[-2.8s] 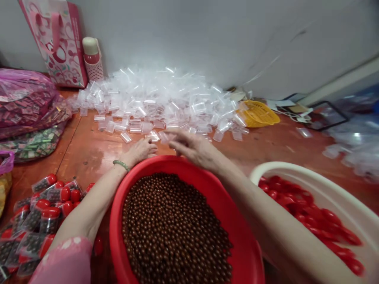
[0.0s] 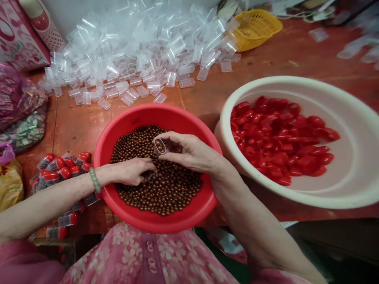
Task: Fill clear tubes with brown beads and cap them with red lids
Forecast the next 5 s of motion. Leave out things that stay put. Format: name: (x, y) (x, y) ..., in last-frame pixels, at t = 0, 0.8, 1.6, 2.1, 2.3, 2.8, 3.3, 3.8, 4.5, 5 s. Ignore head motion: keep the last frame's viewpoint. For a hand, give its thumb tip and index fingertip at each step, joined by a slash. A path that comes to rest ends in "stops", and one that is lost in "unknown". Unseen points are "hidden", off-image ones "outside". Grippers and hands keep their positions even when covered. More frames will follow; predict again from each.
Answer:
clear plastic tube: (161, 146) (149, 157) (157, 159) hidden hidden hidden hidden hidden hidden hidden
clear plastic tube: (148, 175) (124, 150) (133, 148) (146, 153) (138, 153) (125, 157) (121, 159) (122, 159) (124, 158) (128, 158)
red plastic lid: hidden hidden hidden hidden (233, 129) (256, 109) (133, 150) (143, 149) (137, 149) (143, 147)
left hand: (144, 179)/(155, 175) (133, 160)/(140, 144) (140, 153)/(144, 142) (157, 158)/(158, 148) (153, 161)/(156, 150) (146, 163)/(149, 155) (140, 166)/(144, 162) (142, 166)/(144, 161) (143, 165)/(143, 160) (146, 166)/(146, 159)
right hand: (160, 156)/(153, 142) (155, 163)/(150, 157) (203, 143)/(196, 141) (228, 135)/(219, 132) (230, 136)/(224, 131) (237, 121)/(231, 113) (143, 149)/(130, 151) (155, 146)/(139, 150) (147, 146)/(135, 149) (154, 144)/(142, 146)

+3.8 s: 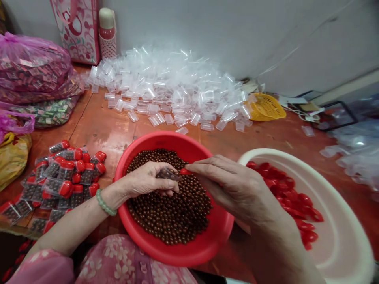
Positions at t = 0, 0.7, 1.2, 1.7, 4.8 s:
red plastic lid: (185, 171) (178, 168) (183, 169) (187, 180) (192, 186)
left hand: (184, 187)/(177, 182) (179, 186)/(175, 180) (179, 188)/(179, 181) (177, 184)/(178, 179) unknown
right hand: (197, 173)/(182, 170) (189, 170)/(177, 168) (196, 171)/(183, 168) (199, 178)/(187, 180) (207, 198)/(208, 191)

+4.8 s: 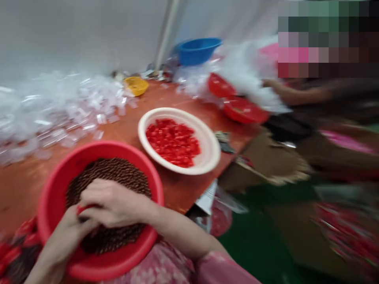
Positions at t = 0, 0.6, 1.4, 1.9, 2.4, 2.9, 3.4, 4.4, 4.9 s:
clear plastic tube: hidden hidden hidden hidden (69, 245) (107, 201) (99, 194) (93, 200) (92, 209)
clear plastic tube: hidden (87, 218) (78, 224) (89, 229) (52, 264) outside hidden hidden hidden
red plastic lid: (82, 210) (88, 208) (77, 214) (86, 216) (53, 250) outside hidden hidden hidden
right hand: (98, 208)/(103, 198) (86, 214)/(86, 213) (86, 230)/(72, 212) (84, 239)/(68, 222) (82, 251)/(45, 237) (112, 199)/(105, 192) (106, 194)/(104, 196) (93, 200)/(94, 195) (159, 152)/(157, 154)

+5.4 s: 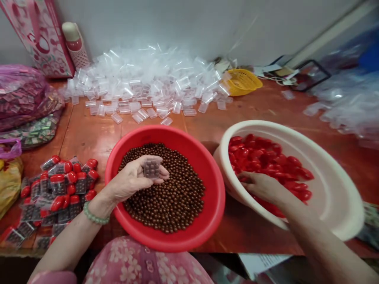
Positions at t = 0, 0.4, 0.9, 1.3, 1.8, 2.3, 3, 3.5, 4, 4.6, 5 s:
clear plastic tube: (152, 169) (147, 170) (141, 164) (136, 164) (133, 161) (135, 165) (130, 165) (130, 162) (132, 166) (130, 162) (130, 163)
red plastic lid: hidden (260, 185) (190, 173) (156, 176) (161, 168) (158, 166) hidden hidden hidden (135, 151) (131, 153)
left hand: (160, 184)/(164, 162) (157, 178)/(161, 168) (158, 172)/(155, 165) (152, 169)/(149, 164) (148, 161)/(143, 160) (146, 174)/(150, 162) (125, 148)/(147, 156) (130, 170)/(143, 156) (136, 180)/(148, 162) (138, 168)/(146, 168) (136, 165)/(142, 166)
right hand: (243, 181)/(239, 181) (259, 183)/(264, 186) (188, 167)/(185, 165) (151, 172)/(149, 171) (160, 173)/(155, 165) (157, 169)/(154, 169) (151, 193)/(155, 197) (134, 148)/(130, 150) (137, 156)/(135, 162) (129, 153)/(129, 148) (133, 152)/(127, 147)

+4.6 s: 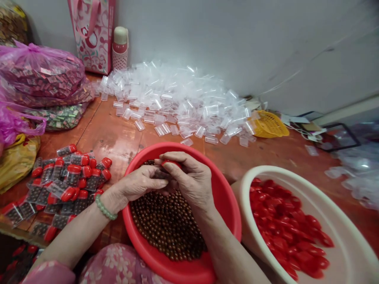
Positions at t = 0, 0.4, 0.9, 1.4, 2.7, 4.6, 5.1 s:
clear plastic tube: (162, 174) (159, 174) (153, 173) (157, 179) (106, 185) hidden hidden
red plastic lid: (171, 164) (162, 164) (157, 166) (158, 167) (113, 180) hidden hidden
bunch of clear plastic tubes: hidden hidden hidden hidden hidden (162, 111) (165, 120)
left hand: (173, 184)/(175, 183) (171, 179)/(169, 180) (167, 174)/(163, 177) (169, 179)/(173, 177) (100, 170)/(112, 174) (140, 96)/(140, 96) (167, 104)/(166, 104)
right hand: (163, 164)/(163, 159) (164, 164)/(158, 157) (148, 184)/(149, 156) (151, 182)/(152, 159) (130, 198)/(121, 181) (183, 105)/(188, 107) unknown

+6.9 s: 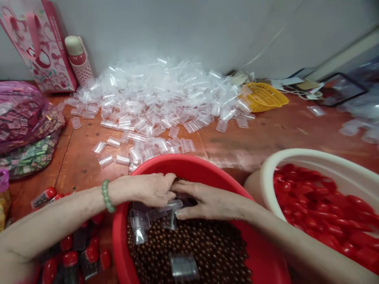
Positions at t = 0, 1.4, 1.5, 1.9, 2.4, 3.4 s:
bunch of clear plastic tubes: (155, 213) (155, 204) stops
bunch of clear plastic tubes: (153, 148) (153, 147) (157, 143) (168, 139) (198, 152) (182, 201)
clear plastic tube: (184, 267) (184, 267) (184, 267) (184, 267) (184, 267) (178, 260)
left hand: (176, 199)/(174, 190) (142, 166)/(145, 147) (150, 158)/(153, 142) (165, 148)/(166, 131) (191, 166)/(192, 136) (164, 192)/(172, 187)
right hand: (178, 219)/(162, 194) (165, 161)/(162, 132) (162, 161)/(157, 130) (164, 138)/(161, 124) (183, 158)/(179, 122) (191, 270)/(188, 264)

